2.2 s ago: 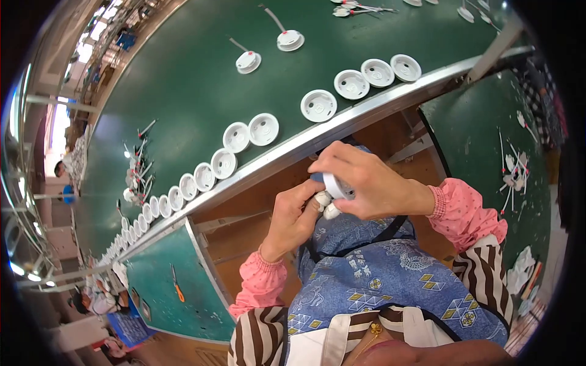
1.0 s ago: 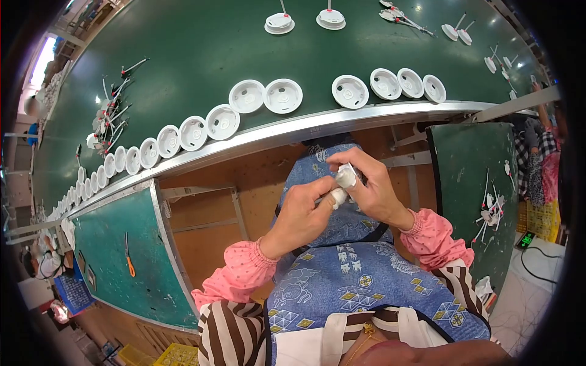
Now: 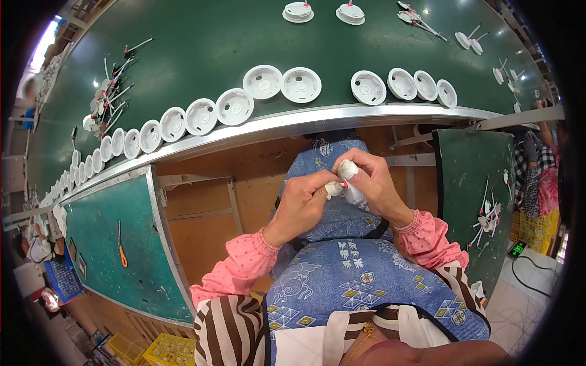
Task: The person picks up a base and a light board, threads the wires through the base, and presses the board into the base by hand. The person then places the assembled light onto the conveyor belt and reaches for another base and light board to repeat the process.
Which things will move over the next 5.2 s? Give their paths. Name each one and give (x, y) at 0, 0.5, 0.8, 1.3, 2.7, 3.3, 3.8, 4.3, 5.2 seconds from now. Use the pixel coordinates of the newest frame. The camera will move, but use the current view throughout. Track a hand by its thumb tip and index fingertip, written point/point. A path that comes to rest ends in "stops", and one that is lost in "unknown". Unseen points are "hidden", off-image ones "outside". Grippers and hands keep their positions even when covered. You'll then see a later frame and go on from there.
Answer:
white round plastic base: (354, 191) (347, 196) (342, 188) (328, 174) (316, 181) (314, 180) (311, 173) (305, 180) (298, 183)
light board with wire: (347, 187) (342, 190) (338, 187) (332, 173) (317, 179) (314, 177) (312, 172) (304, 178) (299, 181)
left hand: (335, 184)/(340, 185) (330, 192)/(334, 194) (329, 195)/(332, 198) (307, 185)/(314, 179) (309, 180)/(311, 165) (305, 174)/(310, 164) (300, 180)/(298, 151) (294, 181)/(296, 157) (286, 179)/(293, 158)
right hand: (342, 170)/(337, 170) (340, 169)/(329, 179) (332, 165)/(326, 175) (325, 191)/(316, 156) (326, 177)/(326, 168) (321, 173)/(321, 169) (319, 168)/(319, 162) (311, 176)/(311, 167) (305, 178)/(307, 169)

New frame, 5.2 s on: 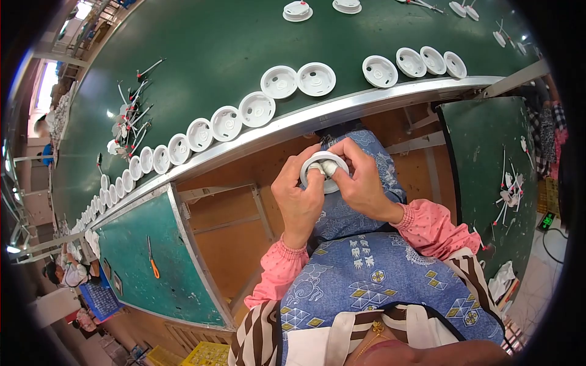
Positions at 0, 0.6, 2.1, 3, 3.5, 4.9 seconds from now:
white round plastic base: (324, 172) (324, 174) (349, 186) (340, 183) (252, 37) (254, 33)
left hand: (312, 169)/(316, 149) (311, 171)/(315, 150) (319, 169)/(329, 162) (302, 174)/(311, 167) (229, 27)/(234, 24) (153, 115)/(151, 115)
right hand: (330, 166)/(330, 157) (332, 168)/(329, 160) (340, 155)/(331, 170) (331, 156)/(313, 180) (371, 132)/(345, 141) (339, 158)/(332, 162)

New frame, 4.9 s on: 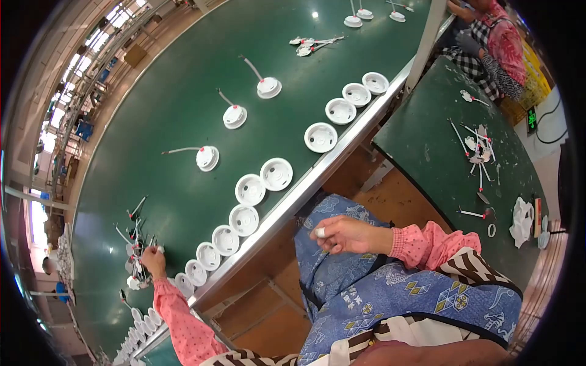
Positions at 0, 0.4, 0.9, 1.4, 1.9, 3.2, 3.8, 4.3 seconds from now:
white round plastic base: (250, 189) (250, 189) (250, 189) (250, 189) (250, 189) (250, 189) (252, 178) (238, 179)
light board with wire: hidden (139, 239) (220, 298) (269, 255) (294, 259) (334, 238) (362, 175) (334, 175)
left hand: (157, 248)/(155, 248) (134, 232)/(133, 229) (162, 290)/(159, 276) (222, 294)/(211, 275) (279, 270)/(277, 263) (308, 288)/(313, 279) (258, 187)/(246, 162) (246, 195)/(224, 169)
right hand: (317, 233)/(314, 238) (322, 225)/(320, 230) (256, 251)/(246, 259) (288, 248)/(268, 246) (296, 259)/(290, 257) (327, 236)/(322, 236) (364, 168)/(356, 168) (334, 170)/(329, 166)

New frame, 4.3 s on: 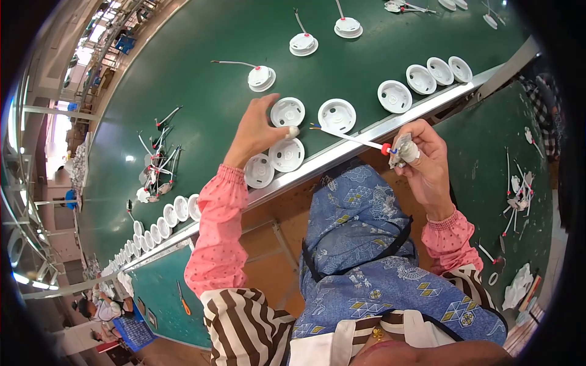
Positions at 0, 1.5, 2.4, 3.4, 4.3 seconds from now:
white round plastic base: (287, 113) (329, 187) (341, 211) (347, 236) (315, 226)
light board with wire: (403, 151) (337, 186) (343, 215) (354, 235) (317, 227)
left hand: (291, 133)/(275, 98) (329, 211)/(326, 157) (322, 232)/(318, 174) (327, 248)/(334, 245) (297, 243)/(300, 225)
right hand: (406, 146)/(400, 138) (351, 189)/(343, 179) (354, 215)/(347, 206) (345, 255)/(330, 232) (315, 240)/(289, 208)

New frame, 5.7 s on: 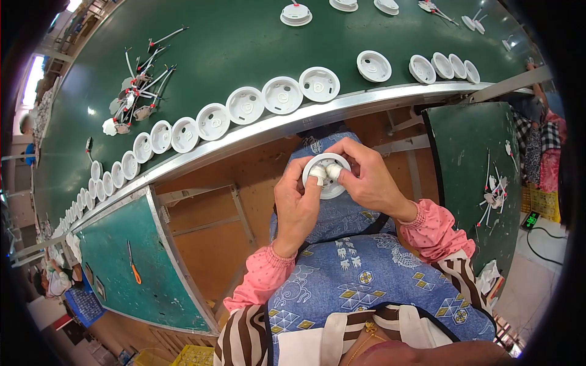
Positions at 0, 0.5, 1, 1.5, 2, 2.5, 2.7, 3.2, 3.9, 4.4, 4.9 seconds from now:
white round plastic base: (327, 176) (322, 178) (322, 176) (321, 172) (317, 169) (310, 160) (309, 161) (301, 167) (300, 165) (303, 169) (298, 174)
light board with wire: (327, 172) (322, 174) (322, 174) (321, 170) (317, 167) (310, 159) (309, 161) (301, 166) (300, 163) (303, 166) (298, 171)
left hand: (317, 173)/(319, 162) (314, 176)/(316, 163) (313, 176)/(312, 160) (310, 177)/(306, 160) (307, 168)/(305, 156) (306, 169)/(298, 151) (303, 169)/(294, 152) (294, 169)/(290, 156) stops
right hand: (336, 171)/(329, 160) (332, 175)/(325, 164) (330, 169)/(324, 163) (327, 162)/(317, 158) (326, 169)/(316, 149) (330, 176)/(324, 153) (327, 174)/(321, 153) (322, 175)/(316, 160) (319, 177)/(307, 154) (317, 173)/(309, 159) (314, 178)/(311, 169)

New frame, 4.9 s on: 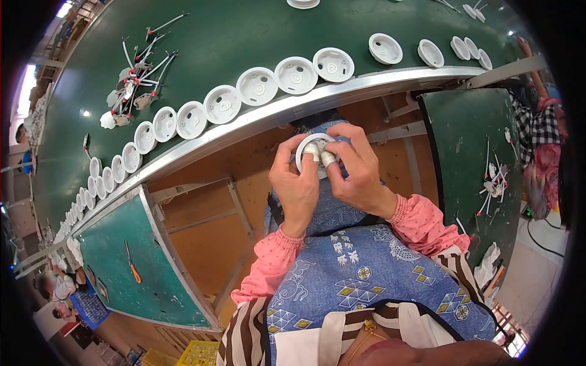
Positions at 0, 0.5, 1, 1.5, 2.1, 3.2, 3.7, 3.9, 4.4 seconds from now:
white round plastic base: (317, 155) (316, 150) (312, 148) (310, 152) (310, 153) (302, 153) (298, 158) (296, 159) (293, 160)
light board with wire: (317, 151) (316, 148) (312, 145) (310, 148) (309, 152) (301, 153) (298, 155) stops
left hand: (311, 150)/(308, 137) (310, 152)/(308, 131) (303, 150)/(298, 130) (301, 152)/(296, 134) (300, 165)/(300, 134) (295, 163)/(289, 137) (292, 157)/(288, 142) (290, 159)/(287, 144) (284, 162)/(282, 146)
right hand: (334, 159)/(332, 148) (336, 146)/(327, 135) (326, 149)/(324, 137) (325, 152)/(321, 141) (331, 158)/(324, 148) (320, 155)/(309, 146) (316, 163)/(306, 154) (314, 165)/(302, 154) (313, 163)/(304, 142)

